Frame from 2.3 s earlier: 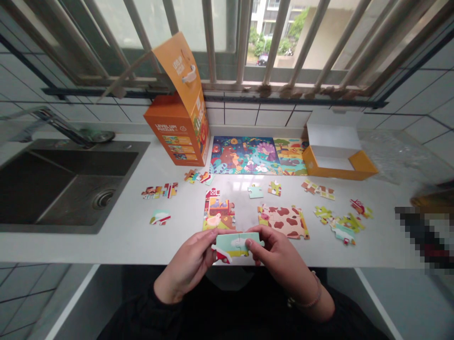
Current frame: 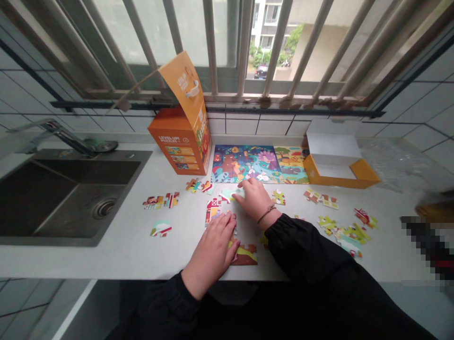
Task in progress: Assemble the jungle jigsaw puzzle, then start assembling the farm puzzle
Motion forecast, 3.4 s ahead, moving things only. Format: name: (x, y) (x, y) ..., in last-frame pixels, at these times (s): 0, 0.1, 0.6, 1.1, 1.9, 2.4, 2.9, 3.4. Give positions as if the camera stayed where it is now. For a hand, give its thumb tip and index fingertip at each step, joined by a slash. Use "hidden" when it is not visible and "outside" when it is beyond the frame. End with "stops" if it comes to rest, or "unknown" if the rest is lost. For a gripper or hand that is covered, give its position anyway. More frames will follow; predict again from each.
mint puzzle piece with cloud and red corner: (228, 195) (229, 195) (227, 195) (227, 195) (236, 197) stops
left hand: (236, 241)/(239, 221) (235, 241)/(237, 220) (235, 240)/(230, 218) (234, 240)/(230, 218) (235, 226)/(235, 211) (247, 221)/(246, 202) stops
right hand: (235, 195)/(238, 188) (233, 199)/(233, 190) (234, 200)/(231, 200) (235, 200)/(232, 200) (246, 205)/(244, 195) (253, 203)/(245, 200) (251, 203)/(239, 200) (248, 203)/(241, 202)

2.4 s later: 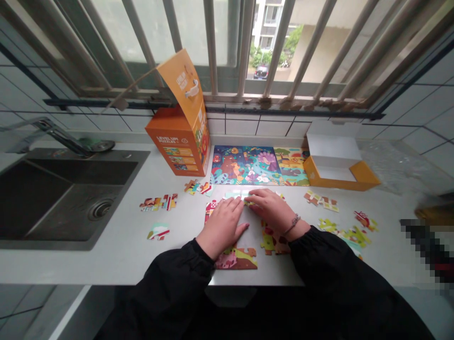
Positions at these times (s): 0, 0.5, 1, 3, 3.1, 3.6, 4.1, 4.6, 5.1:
mint corner puzzle piece with red stripe: (158, 232) (158, 232) (158, 232) (213, 190) (211, 190) (213, 198) stops
right hand: (253, 205)/(245, 202) (251, 205)/(239, 203) (248, 205)/(240, 204) (219, 192)/(218, 189) (218, 193)/(217, 190) (217, 195)/(217, 195) (240, 209)/(237, 202) (242, 207)/(236, 201) (246, 208)/(242, 204)

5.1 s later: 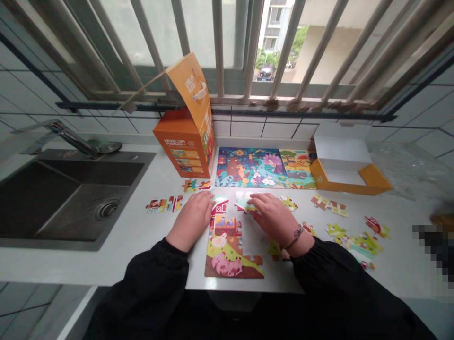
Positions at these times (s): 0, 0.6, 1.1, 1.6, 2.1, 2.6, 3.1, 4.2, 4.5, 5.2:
mint puzzle piece with green edge: hidden (254, 210) hidden hidden hidden hidden (254, 201) hidden hidden (267, 205)
mint puzzle piece with cloud and red corner: (241, 203) (243, 207) (244, 205) (245, 204) (246, 203) (249, 202) (247, 201) (242, 201) (244, 201) (255, 203)
red and orange barn roof puzzle piece: (204, 185) (206, 182) (232, 198) (230, 203) (234, 204) (234, 203) (234, 203) (234, 203) (234, 203) hidden
left hand: (212, 203)/(216, 198) (211, 186)/(203, 186) (229, 203)/(226, 207) (227, 222)/(231, 211) (231, 223)/(236, 208) (230, 224)/(236, 208) (231, 224)/(237, 208) (233, 223)/(235, 206) (233, 224)/(235, 207) (251, 228)/(251, 207)
right hand: (252, 211)/(248, 207) (252, 214)/(248, 210) (240, 193)/(237, 191) (239, 195)/(236, 195) (244, 210)/(243, 202) (251, 206)/(250, 200) (253, 206)/(249, 198) (246, 207)/(242, 207) (245, 210)/(243, 207) (281, 196)/(269, 190)

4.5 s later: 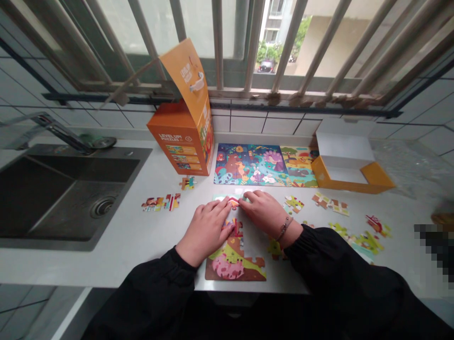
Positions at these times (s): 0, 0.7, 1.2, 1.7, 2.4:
mint puzzle piece with cloud and red corner: (243, 200) (255, 203) stops
left hand: (232, 224)/(234, 205) (251, 228)/(251, 206) (261, 224)/(260, 203) (253, 225)/(256, 206) (252, 222)/(255, 205)
right hand: (245, 208)/(242, 205) (282, 195)/(270, 188) (313, 215)/(309, 209) (284, 206)/(276, 205) (290, 213)/(289, 199)

